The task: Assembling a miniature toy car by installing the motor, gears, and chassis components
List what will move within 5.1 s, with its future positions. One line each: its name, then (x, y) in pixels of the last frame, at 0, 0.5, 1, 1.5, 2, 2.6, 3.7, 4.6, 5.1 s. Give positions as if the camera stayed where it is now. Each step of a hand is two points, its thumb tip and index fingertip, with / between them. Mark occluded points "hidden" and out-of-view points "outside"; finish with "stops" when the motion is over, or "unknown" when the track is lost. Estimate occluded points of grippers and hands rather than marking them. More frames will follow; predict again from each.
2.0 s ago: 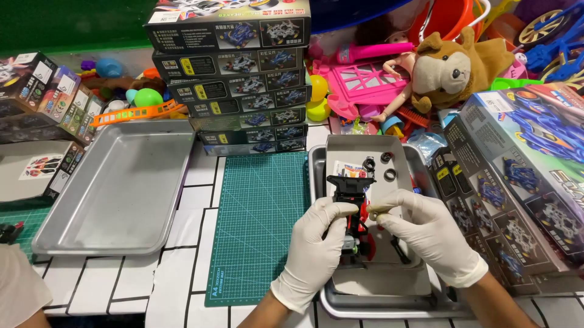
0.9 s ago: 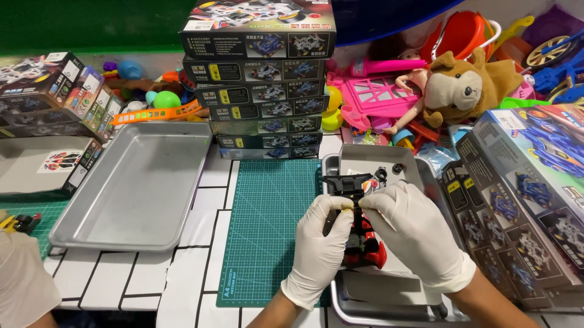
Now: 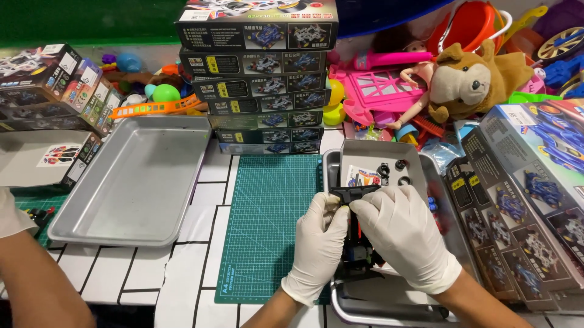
black toy car chassis with motor: (354, 228) (352, 230) (352, 231) (343, 230) stops
left hand: (346, 208)/(345, 205) (343, 207)/(341, 206) (343, 206)/(339, 207) (332, 205)/(328, 206) (330, 199)/(329, 195) (332, 202)/(328, 198) (328, 197)/(326, 194) (329, 200)/(328, 199) (333, 201)/(331, 198)
right hand: (363, 202)/(361, 207) (369, 206)/(358, 205) (369, 212)/(360, 204) (403, 184)/(400, 181) (422, 209)/(417, 214) (396, 206)/(392, 198) (406, 203)/(397, 197) (384, 205)/(381, 194) (391, 202)/(389, 202)

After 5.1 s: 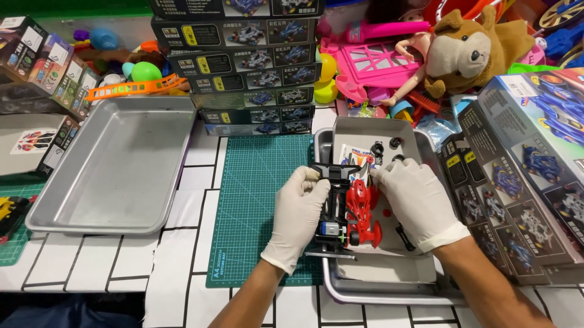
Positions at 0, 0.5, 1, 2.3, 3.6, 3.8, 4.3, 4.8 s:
black toy car chassis with motor: (332, 210) (334, 212) (337, 212) (353, 226) (353, 224) (353, 224) (358, 227) (360, 227)
left hand: (325, 183)/(322, 180) (328, 185)/(326, 181) (331, 186)/(326, 183) (347, 197)/(340, 201) (345, 199)/(340, 196) (346, 199)/(341, 195) (353, 200)/(348, 204) (356, 203)/(347, 206)
right hand: (385, 182)/(383, 182) (383, 183)/(384, 183) (373, 194)/(371, 182) (366, 194)/(360, 188) (378, 191)/(383, 171) (366, 200)/(381, 152) (367, 208)/(368, 163) (367, 208)/(367, 170)

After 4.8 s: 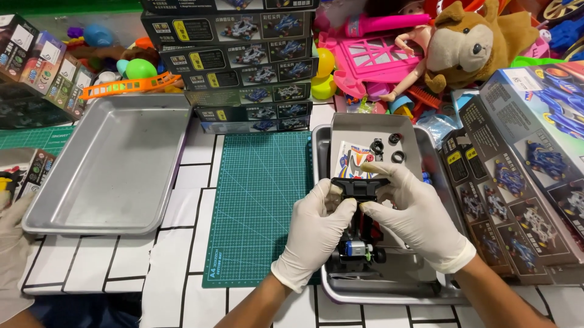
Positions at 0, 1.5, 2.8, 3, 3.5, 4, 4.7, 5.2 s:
black toy car chassis with motor: (357, 226) (357, 226) (337, 215) (335, 214) (327, 207) (328, 204) stops
red toy car body shell: (370, 224) (370, 224) (370, 224) (370, 224) (370, 224) (373, 220) (372, 208) (378, 213)
left hand: (352, 201)/(343, 204) (353, 201)/(347, 204) (327, 188)/(322, 186) (324, 188)/(322, 186) (318, 182)/(316, 180) (317, 179)/(315, 176) (313, 176)/(310, 173) (309, 177)/(312, 180)
right hand: (363, 206)/(363, 167) (365, 202)/(356, 168) (382, 200)/(391, 194) (387, 200)/(390, 194) (379, 194)/(373, 183) (371, 210)/(364, 170) (382, 196)/(376, 158) (372, 200)/(358, 177)

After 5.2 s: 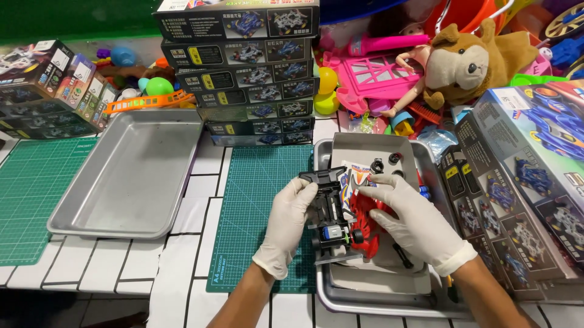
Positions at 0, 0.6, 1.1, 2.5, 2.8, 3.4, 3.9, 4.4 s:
black toy car chassis with motor: (330, 213) (311, 209) (308, 206) (326, 189) (323, 188) (323, 190) stops
red toy car body shell: (367, 223) (356, 228) (358, 224) (291, 167) (284, 169) (278, 167) (273, 172) (265, 170)
left hand: (311, 189)/(315, 192) (294, 179)/(290, 193) (292, 177)/(285, 193) (304, 178)/(295, 154) (303, 176)/(296, 154) (305, 178)/(298, 154) (303, 179)/(295, 155) (300, 179)/(294, 155)
right hand: (371, 212)/(358, 190) (376, 251)/(360, 207) (394, 237)/(378, 196) (340, 199)/(353, 167) (338, 202)/(347, 170) (348, 199)/(349, 163) (337, 203)/(345, 164) (331, 210)/(344, 169)

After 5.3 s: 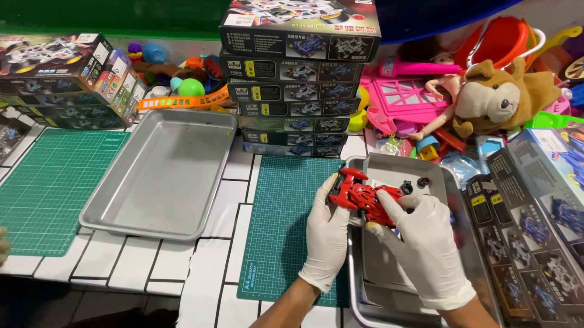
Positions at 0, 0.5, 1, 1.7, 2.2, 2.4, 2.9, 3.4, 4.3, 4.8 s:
black toy car chassis with motor: (362, 209) (364, 210) (362, 208) (360, 210) (353, 211) (353, 213) (352, 218) (352, 219) (350, 216) (354, 214)
red toy car body shell: (364, 197) (365, 199) (363, 199) (358, 200) (350, 199) (350, 204) (349, 208) (349, 209) (349, 207) (352, 204)
left hand: (347, 199)/(338, 175) (348, 199)/(336, 173) (351, 206)/(347, 182) (347, 197)/(346, 185) (335, 191)/(337, 182) (343, 195)/(346, 182) (345, 195)/(348, 185) (353, 198)/(345, 186) (349, 197)/(342, 186) (366, 205)/(347, 182)
right hand: (375, 226)/(382, 190) (374, 224)/(387, 191) (364, 226)/(385, 196) (360, 253)/(380, 193) (388, 221)/(375, 202) (382, 224)/(374, 208) (376, 228)/(370, 217) (375, 225)/(369, 215) (368, 243)/(360, 215) (368, 239)/(362, 211)

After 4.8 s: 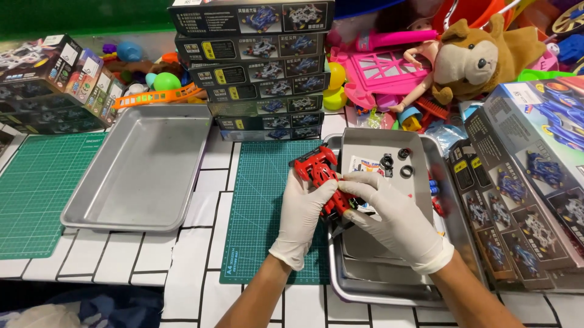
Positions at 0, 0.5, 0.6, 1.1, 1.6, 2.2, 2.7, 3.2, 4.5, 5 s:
black toy car chassis with motor: (328, 190) (329, 185) (322, 181) (318, 180) (322, 182) (324, 185) (327, 189) (324, 191) (317, 195) (317, 195)
red toy car body shell: (325, 180) (326, 174) (318, 171) (314, 169) (318, 173) (320, 176) (324, 182) (322, 185) (316, 188) (316, 188)
left hand: (339, 179)/(320, 158) (345, 189)/(319, 160) (338, 180)/(311, 155) (334, 180)/(305, 157) (331, 177)/(308, 157) (323, 177)/(314, 160) (327, 179)/(321, 170) (326, 180)/(323, 172) (319, 183)/(313, 174) (319, 183)/(314, 174)
right hand: (343, 214)/(334, 186) (346, 209)/(343, 171) (362, 195)/(362, 158) (404, 209)/(408, 198) (401, 201)/(403, 200) (379, 189)/(373, 181) (370, 198)/(366, 186) (366, 206)/(357, 198) (361, 218)/(346, 207) (356, 222)/(343, 215)

